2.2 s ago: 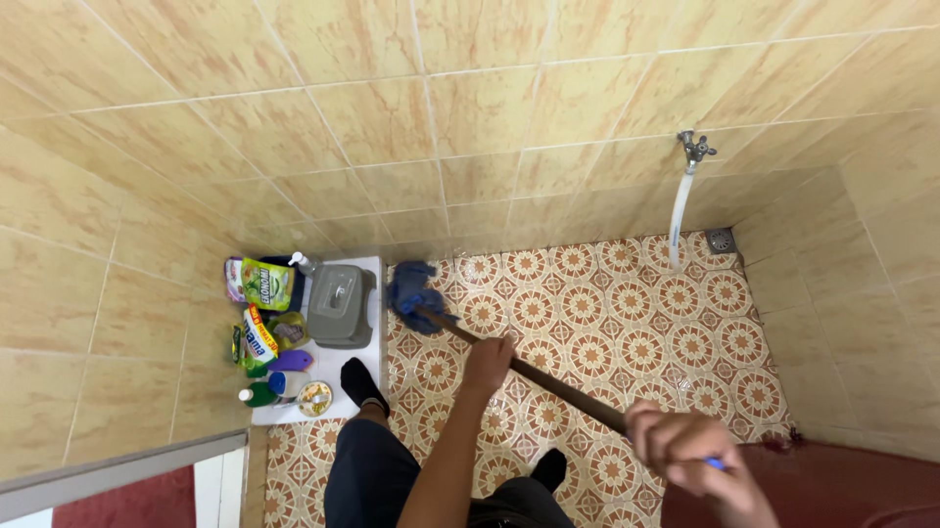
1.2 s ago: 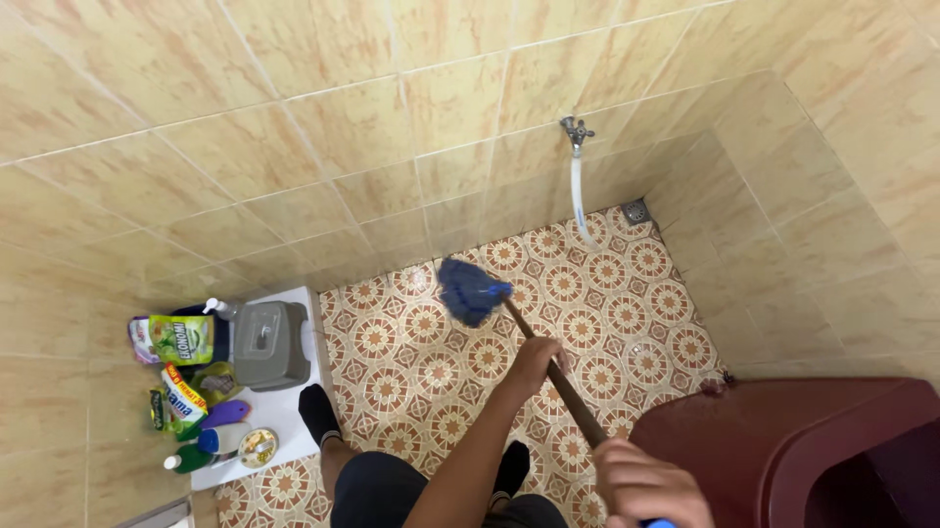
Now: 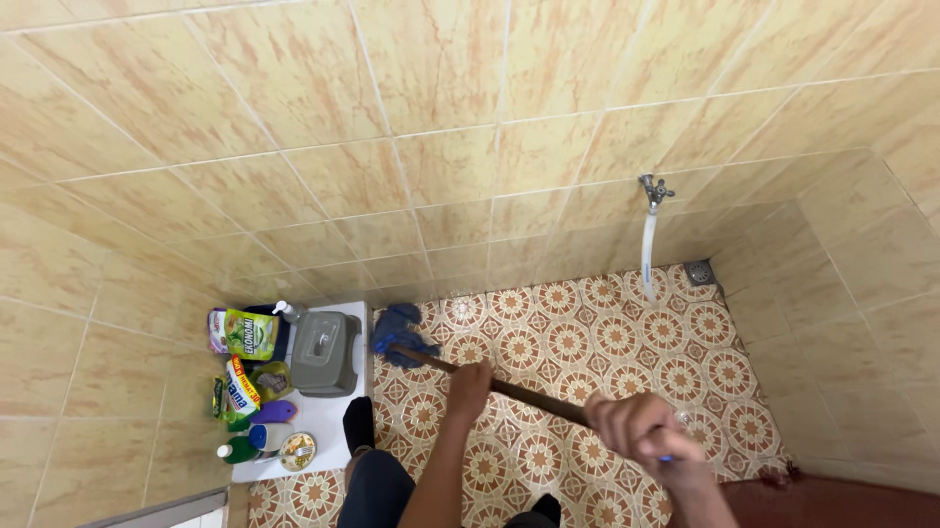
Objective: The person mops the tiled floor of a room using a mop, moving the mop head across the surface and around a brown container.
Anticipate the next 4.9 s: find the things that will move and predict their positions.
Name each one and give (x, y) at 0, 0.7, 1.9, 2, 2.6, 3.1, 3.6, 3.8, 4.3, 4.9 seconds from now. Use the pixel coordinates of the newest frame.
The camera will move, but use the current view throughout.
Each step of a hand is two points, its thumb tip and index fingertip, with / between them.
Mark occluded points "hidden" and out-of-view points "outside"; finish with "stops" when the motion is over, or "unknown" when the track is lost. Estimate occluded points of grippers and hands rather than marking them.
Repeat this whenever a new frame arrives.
blue mop with wooden handle: (507, 389) (603, 414) (567, 393) (550, 391) (525, 396) (643, 449) (747, 463) (737, 453) (579, 433) (656, 476)
left hand: (482, 359)/(484, 386) (580, 365)/(593, 398) (544, 362)/(546, 389) (526, 361)/(531, 383) (505, 356)/(519, 380) (630, 402)/(628, 432) (698, 406)/(699, 444) (694, 409)/(690, 444) (553, 421)/(549, 431) (622, 439)/(632, 452)
right hand: (640, 441)/(647, 456) outside (766, 502)/(761, 490) (732, 482)/(730, 477) (673, 480)/(682, 494) outside outside outside (808, 389)/(777, 392) outside

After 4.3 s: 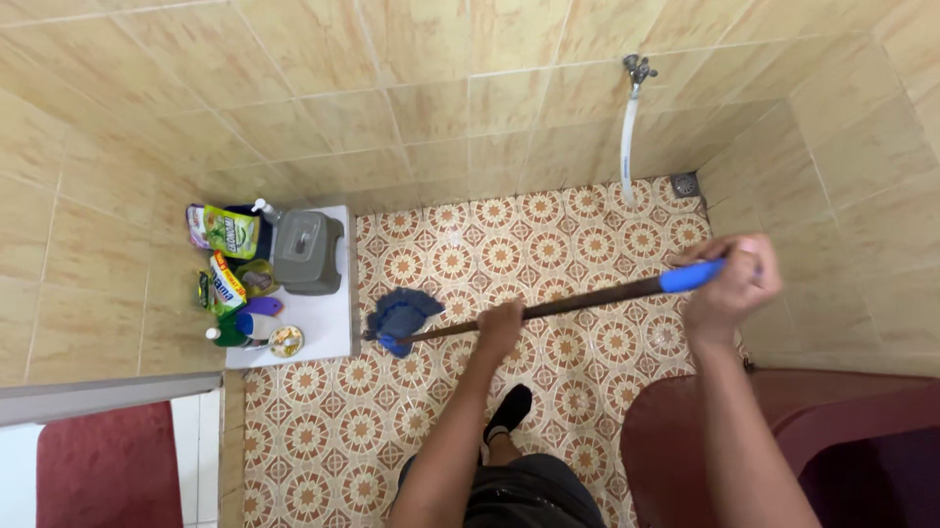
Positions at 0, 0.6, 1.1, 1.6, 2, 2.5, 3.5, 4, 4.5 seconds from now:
blue mop with wooden handle: (539, 311) (603, 343) (683, 391) (679, 385) (588, 329) (546, 306) (683, 356) (586, 304) (454, 257)
left hand: (522, 313)/(518, 323) (584, 326)/(593, 338) (678, 360)/(671, 383) (666, 353)/(646, 378) (565, 313)/(560, 335) (532, 317)/(535, 303) (677, 368)/(663, 366) (589, 317)/(577, 317) (459, 269)/(452, 266)
right hand: (749, 241)/(721, 250) (875, 373)/(849, 412) (790, 521)/outside outside (856, 382)/(831, 406) (726, 317)/(715, 347) (854, 497)/(865, 487) (820, 384)/(794, 399) (567, 300)/(551, 310)

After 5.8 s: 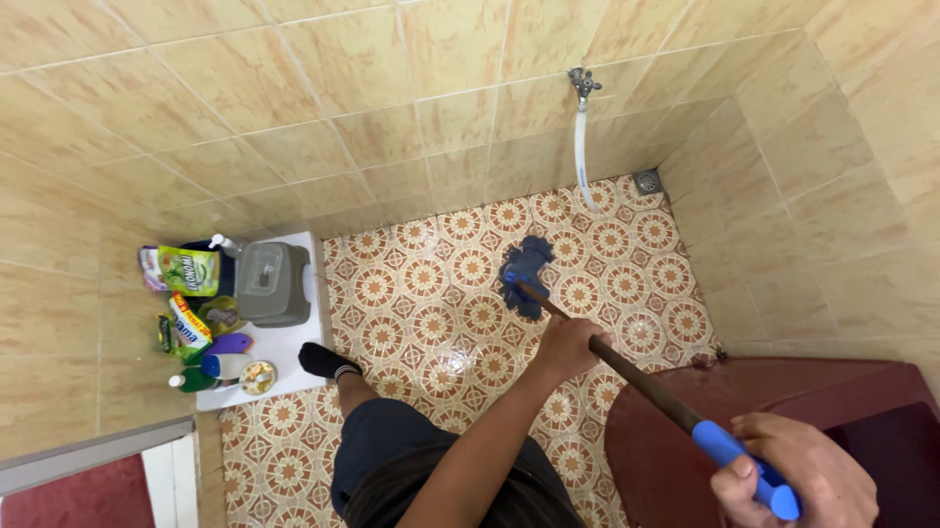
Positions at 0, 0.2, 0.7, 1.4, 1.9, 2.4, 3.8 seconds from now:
blue mop with wooden handle: (609, 356) (584, 337) (493, 296) (453, 296) (545, 309) (558, 313) (410, 295)
left hand: (614, 339)/(595, 354) (589, 320)/(571, 337) (497, 288)/(484, 294) (461, 285)/(450, 286) (572, 304)/(561, 312) (582, 313)/(558, 320) (426, 282)/(415, 295)
right hand: (741, 433)/(755, 432) (729, 408)/(757, 407) (613, 325)/(655, 303) (564, 305)/(560, 332) (637, 411)/(630, 426) (673, 446)/(667, 441) (499, 350)/(518, 353)

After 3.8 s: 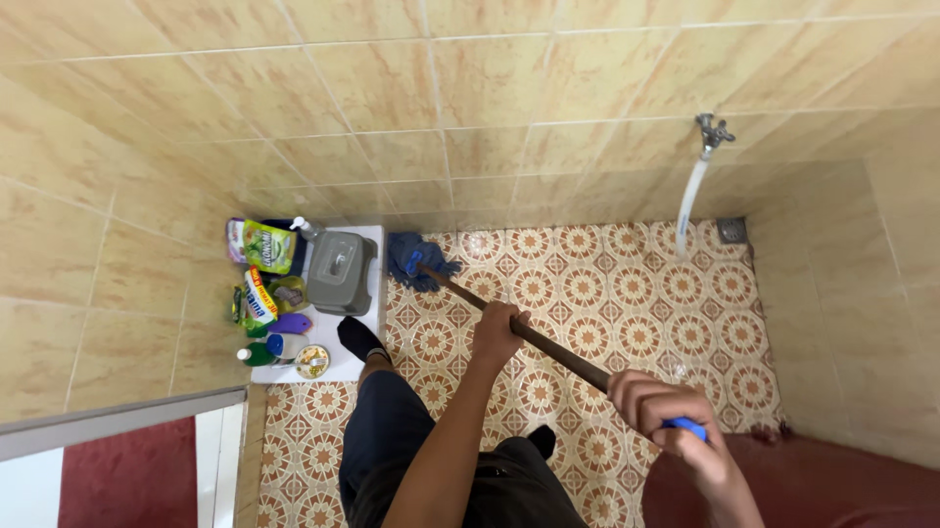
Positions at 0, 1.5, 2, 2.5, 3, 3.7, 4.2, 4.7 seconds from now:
blue mop with wooden handle: (532, 336) (692, 408) (652, 371) (569, 340) (625, 367) (699, 416) (671, 389) (606, 351)
left hand: (530, 315)/(515, 326) (672, 391)/(667, 387) (633, 370)/(631, 362) (553, 339)/(547, 342) (617, 353)/(597, 364) (691, 403)/(677, 405) (653, 381)/(645, 382) (595, 350)/(589, 350)
right hand: (668, 439)/(676, 440) outside outside (780, 409)/(767, 414) (878, 477)/(846, 508) outside outside (919, 445)/(853, 450)

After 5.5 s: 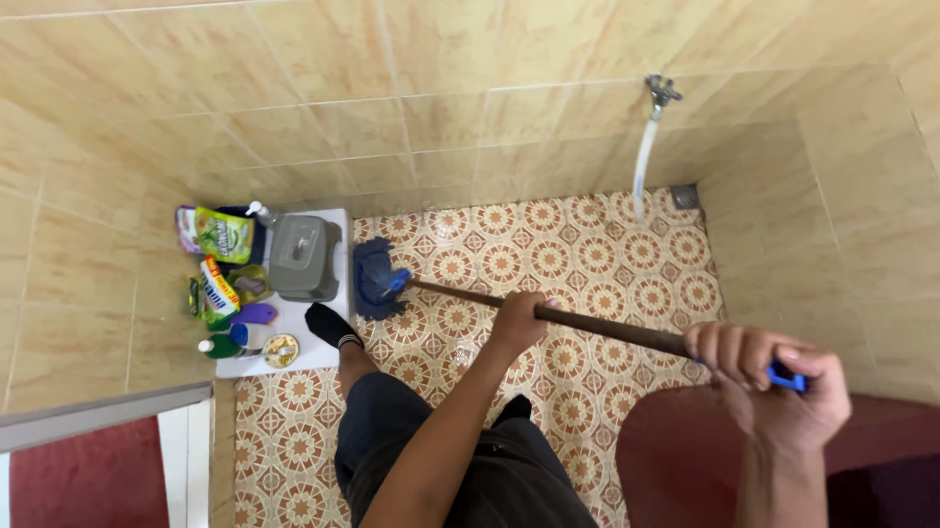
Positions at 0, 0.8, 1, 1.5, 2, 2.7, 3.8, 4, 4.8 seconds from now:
blue mop with wooden handle: (558, 315) (668, 384) (679, 381) (634, 343) (547, 300) (565, 297) (698, 377) (654, 352) (561, 317)
left hand: (556, 303)/(538, 320) (672, 372)/(641, 377) (678, 372)/(647, 380) (632, 336)/(609, 343) (544, 301)/(541, 300) (564, 283)/(547, 304) (674, 374)/(669, 372) (633, 353)/(628, 353) (552, 309)/(541, 317)
right hand: (801, 349)/(772, 393) outside outside (910, 513)/(865, 496) (779, 391)/(749, 385) (789, 410)/(786, 407) outside outside/(939, 476) (778, 334)/(765, 371)

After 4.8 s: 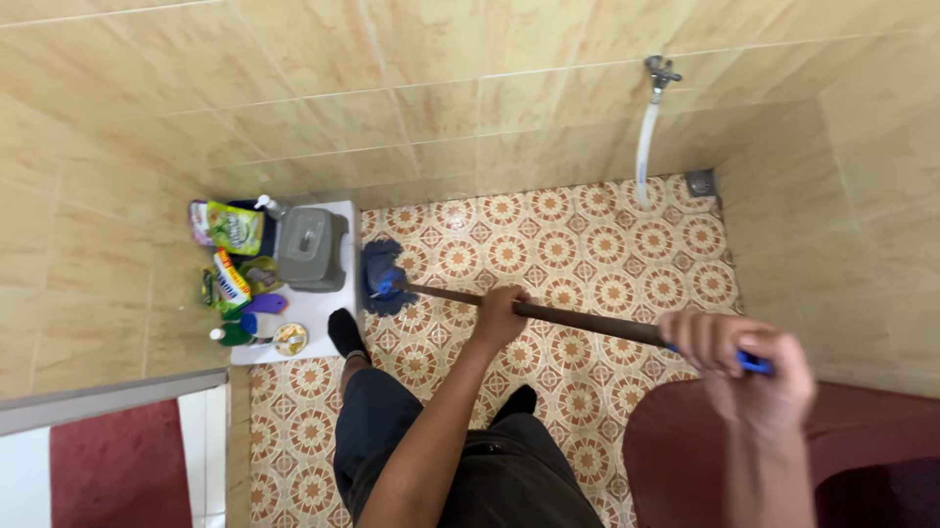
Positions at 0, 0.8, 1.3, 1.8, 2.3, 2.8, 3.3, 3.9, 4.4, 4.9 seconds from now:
blue mop with wooden handle: (540, 312) (693, 392) (642, 358) (549, 313) (530, 295) (625, 349) (612, 331) (534, 276) (470, 258) (527, 253)
left hand: (539, 303)/(528, 312) (690, 379)/(663, 385) (620, 358)/(622, 352) (540, 312)/(536, 312) (529, 288)/(521, 299) (630, 345)/(610, 350) (614, 327)/(601, 338) (534, 280)/(528, 283) (473, 259)/(464, 254) (531, 240)/(530, 242)
right hand: (748, 332)/(735, 371) outside outside (788, 409)/(763, 399) (725, 384)/(725, 384) (707, 511)/(735, 507) (782, 434)/(780, 415) (728, 318)/(740, 270) (601, 276)/(596, 223) (663, 292)/(660, 305)

